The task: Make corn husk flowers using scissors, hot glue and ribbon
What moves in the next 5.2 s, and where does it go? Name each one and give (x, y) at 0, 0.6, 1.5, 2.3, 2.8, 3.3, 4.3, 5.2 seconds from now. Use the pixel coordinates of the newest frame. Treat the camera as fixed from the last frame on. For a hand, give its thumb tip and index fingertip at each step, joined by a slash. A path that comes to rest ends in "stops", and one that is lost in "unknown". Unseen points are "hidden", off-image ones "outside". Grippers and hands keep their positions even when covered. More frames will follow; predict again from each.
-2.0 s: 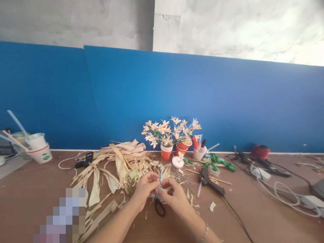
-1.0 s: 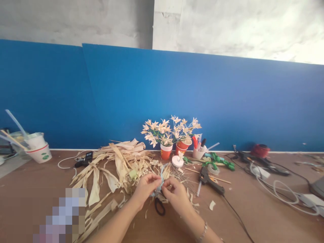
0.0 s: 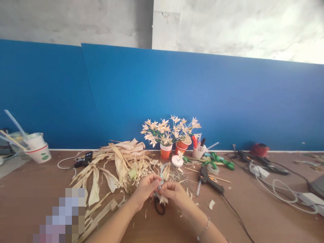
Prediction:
corn husk flower with wrapped stem: (163, 198) (160, 195) (183, 155) stops
small corn husk blossom: hidden hidden hidden hidden (156, 157) (152, 171) (145, 170) (147, 170)
left hand: (161, 180)/(162, 183) (160, 180)/(160, 184) (160, 182)/(159, 181) (145, 170)/(144, 171) (150, 172)/(150, 174) (153, 173)/(151, 171) (149, 172)/(147, 175) (150, 173)/(149, 176)
right hand: (160, 190)/(162, 195) (164, 187)/(160, 185) (184, 158)/(184, 160) (163, 165)/(162, 167) (156, 160)/(155, 161) (154, 174)/(155, 177) (179, 177)/(176, 177) (174, 173)/(172, 174)

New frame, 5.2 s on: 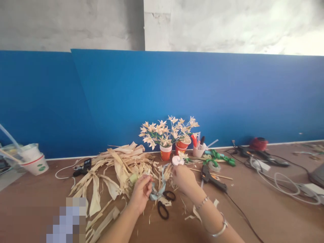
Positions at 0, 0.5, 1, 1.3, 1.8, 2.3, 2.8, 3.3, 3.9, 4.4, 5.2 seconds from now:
thin wire stem: (173, 170) (154, 176) (152, 180) stops
right hand: (176, 174)/(174, 175) (156, 178)/(155, 179) (154, 184)/(152, 188) stops

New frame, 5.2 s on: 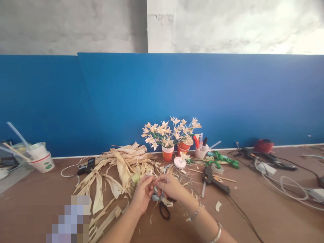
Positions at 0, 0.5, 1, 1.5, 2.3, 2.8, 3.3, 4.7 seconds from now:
right hand: (157, 185)/(155, 186) (157, 184)/(156, 186) (158, 183)/(156, 183) (156, 181)/(158, 183) (158, 183)/(157, 183) (160, 188)/(159, 193) (158, 189)/(162, 196) (160, 190)/(162, 196)

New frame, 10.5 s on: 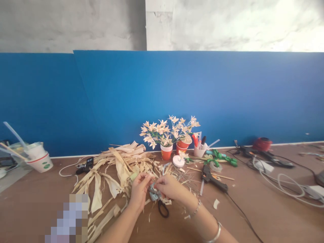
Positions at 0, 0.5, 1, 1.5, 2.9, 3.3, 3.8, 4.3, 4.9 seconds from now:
left hand: (151, 176)/(149, 178) (152, 176)/(150, 178) (151, 175)/(147, 173) (152, 176)/(150, 175) (151, 176)/(146, 171) (150, 176)/(146, 171) (151, 177)/(146, 171) (151, 174)/(150, 174) (151, 173)/(153, 177)
right hand: (158, 187)/(159, 194) (156, 188)/(158, 194) (155, 187)/(155, 193) (154, 186)/(153, 191) (150, 187)/(148, 190) (148, 186)/(148, 191) (146, 184)/(148, 191) (149, 179)/(150, 187) (149, 179)/(152, 183)

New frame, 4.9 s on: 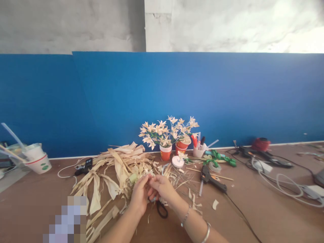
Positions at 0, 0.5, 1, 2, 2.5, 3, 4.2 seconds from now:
right hand: (148, 180)/(151, 184) (150, 183)/(151, 185) (153, 184)/(153, 187) (147, 182)/(150, 185) (148, 180)/(150, 184) (154, 177)/(155, 171) (158, 176)/(159, 180)

